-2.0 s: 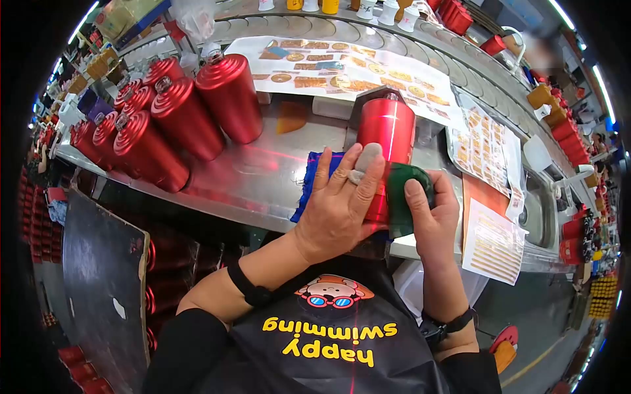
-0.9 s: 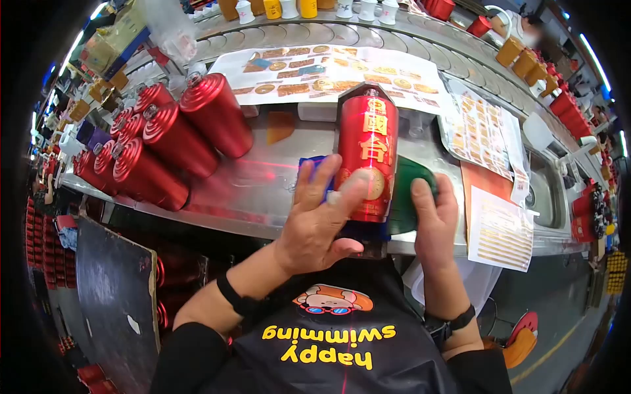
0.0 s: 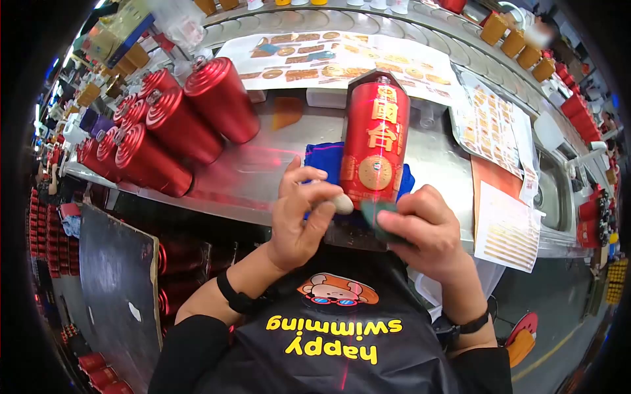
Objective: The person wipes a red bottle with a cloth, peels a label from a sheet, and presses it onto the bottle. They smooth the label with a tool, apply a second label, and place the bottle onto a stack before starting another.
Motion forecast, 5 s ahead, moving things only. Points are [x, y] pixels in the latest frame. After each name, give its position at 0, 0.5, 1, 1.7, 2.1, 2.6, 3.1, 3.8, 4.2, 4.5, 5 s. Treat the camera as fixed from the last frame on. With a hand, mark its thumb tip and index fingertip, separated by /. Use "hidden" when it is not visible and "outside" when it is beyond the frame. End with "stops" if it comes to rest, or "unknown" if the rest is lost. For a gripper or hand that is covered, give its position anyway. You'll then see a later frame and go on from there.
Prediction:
green squeegee card: [383, 219] [376, 237] [430, 213] [423, 218] [423, 215] [421, 213] [423, 213] [480, 246] [499, 258] [508, 265] hidden
left hand: [332, 206]/[336, 190] [344, 218]/[357, 203] [366, 221]/[383, 191] [365, 203]/[382, 190] [367, 200]/[383, 193] [366, 199]/[380, 193] [364, 218]/[383, 210] [364, 207]/[344, 153] [365, 207]/[348, 153] unknown
right hand: [394, 243]/[382, 219] [385, 251]/[381, 228] [428, 209]/[432, 204] [425, 205]/[425, 202] [423, 203]/[426, 199] [421, 202]/[425, 197] [423, 201]/[424, 198] [502, 270]/[504, 260] [499, 269]/[504, 262] [496, 264]/[503, 255] [502, 268]/[505, 268]

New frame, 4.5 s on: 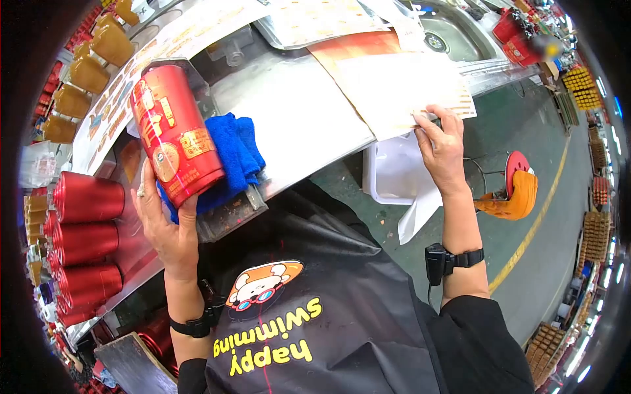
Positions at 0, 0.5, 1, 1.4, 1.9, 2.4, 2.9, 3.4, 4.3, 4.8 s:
red bottle with gold lettering: [177, 133] [178, 132] [160, 136] [150, 140] [157, 139] [157, 139] [157, 139] [157, 139] [157, 139] [163, 135]
green squeegee card: [434, 122] hidden hidden hidden hidden hidden hidden hidden hidden [227, 161]
thin gold label strip: hidden hidden [228, 169] [182, 201] [184, 195] [187, 193] [189, 192] [193, 190] [186, 192] [193, 188]
right hand: [419, 131]/[418, 117] [426, 131]/[429, 129] [255, 170]/[249, 161] [188, 200]/[199, 181] [191, 189]/[202, 175] [198, 182]/[212, 171] [201, 181]/[213, 172] [204, 180]/[218, 170] [200, 176]/[220, 169] [205, 180]/[226, 175]

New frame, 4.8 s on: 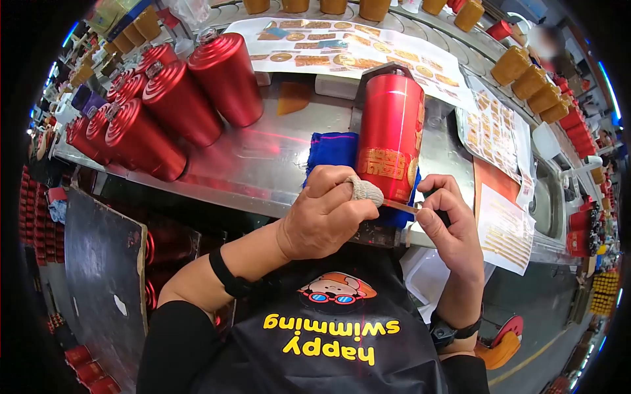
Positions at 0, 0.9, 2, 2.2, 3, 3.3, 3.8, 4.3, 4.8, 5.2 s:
thin gold label strip: [396, 205] [407, 209] [408, 208] [408, 207] [403, 207] [409, 206] [407, 206] [401, 204] stops
left hand: [357, 215]/[372, 211] [379, 224]/[394, 223] [379, 223]/[392, 221] [379, 221]/[390, 220] [376, 220]/[383, 216] [383, 223]/[395, 221] [381, 223]/[391, 222] [374, 220]/[384, 217] stops

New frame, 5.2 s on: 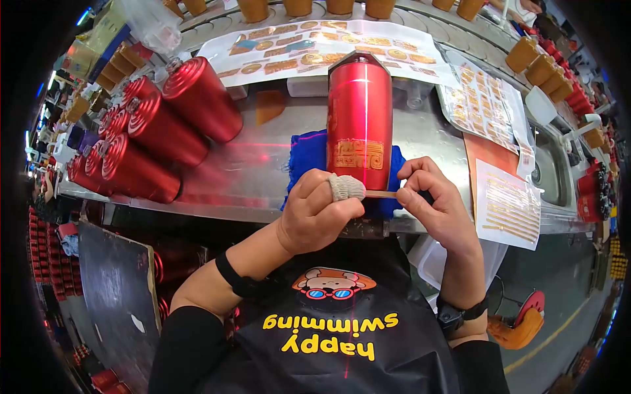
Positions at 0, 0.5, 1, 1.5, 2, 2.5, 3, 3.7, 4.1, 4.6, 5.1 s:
green squeegee card: [424, 196] [435, 200] [428, 198] [428, 199] [438, 201] hidden hidden hidden [423, 201] stops
thin gold label strip: [379, 194] [377, 196] [389, 195] [372, 195] [372, 194] [364, 194] [365, 194] [362, 194] [389, 197] stops
left hand: [355, 210]/[360, 204] [342, 205]/[346, 203] [368, 216]/[376, 213] [349, 197]/[348, 182] [354, 195]/[349, 143] [356, 198]/[355, 140] [358, 196]/[337, 137] [343, 202]/[330, 164] [362, 223]/[376, 216] [359, 217]/[370, 215] [364, 215]/[373, 212]
right hand: [398, 196]/[406, 198] [406, 203]/[415, 204] [402, 197]/[409, 199] [401, 198]/[409, 201] [414, 200]/[421, 203] [394, 211]/[396, 180] [401, 205]/[400, 197] [394, 205]/[398, 195] [400, 201]/[406, 201] stops

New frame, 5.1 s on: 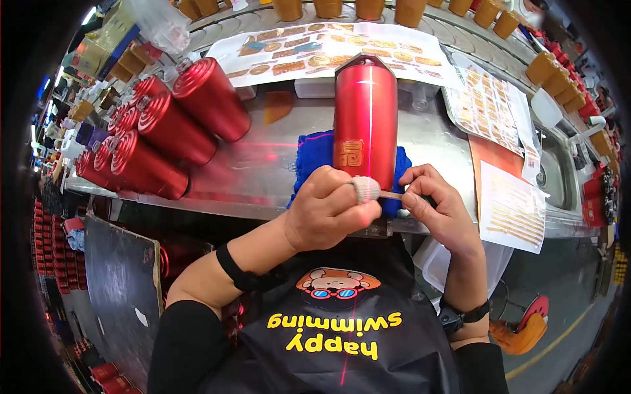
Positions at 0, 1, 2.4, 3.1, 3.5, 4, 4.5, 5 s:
green squeegee card: [428, 201] [437, 199] [422, 197] [422, 197] [420, 196] [414, 212] [401, 210] [405, 209]
thin gold label strip: [389, 195] [384, 194] hidden [373, 192] [364, 192] [360, 191] stops
left hand: [367, 214]/[376, 210] [355, 208]/[359, 203] [373, 215]/[383, 212] [372, 186]/[372, 140] [364, 199]/[338, 137] [365, 195]/[347, 138] [364, 186]/[344, 136] [365, 185]/[344, 135]
right hand: [405, 201]/[409, 202] [408, 200]/[413, 200] [397, 196]/[402, 197] [397, 196]/[402, 195] [397, 194]/[400, 192] [422, 197]/[406, 172] [405, 196]/[392, 172] [411, 195]/[398, 173]

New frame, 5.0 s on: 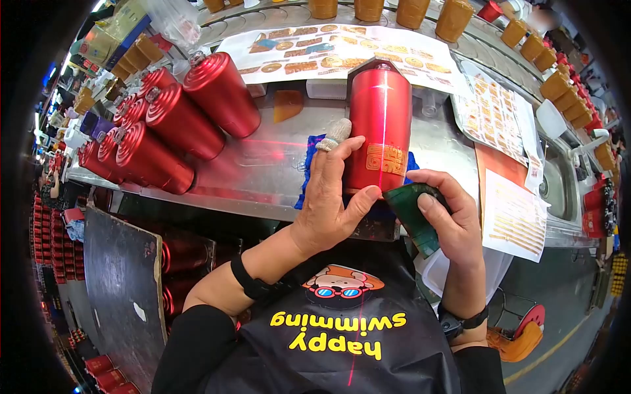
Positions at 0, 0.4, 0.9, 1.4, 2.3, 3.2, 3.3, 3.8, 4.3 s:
green squeegee card: [415, 214] [415, 214] [418, 213] [421, 213] [567, 310] [570, 306] [577, 299] [598, 270] [591, 273]
left hand: [377, 189]/[358, 138] [365, 186]/[349, 145] [361, 207]/[363, 201] [372, 217]/[380, 213] [319, 224]/[354, 261] [172, 215]/[277, 343] [191, 199]/[288, 323] [200, 186]/[285, 286] [190, 190]/[278, 287]

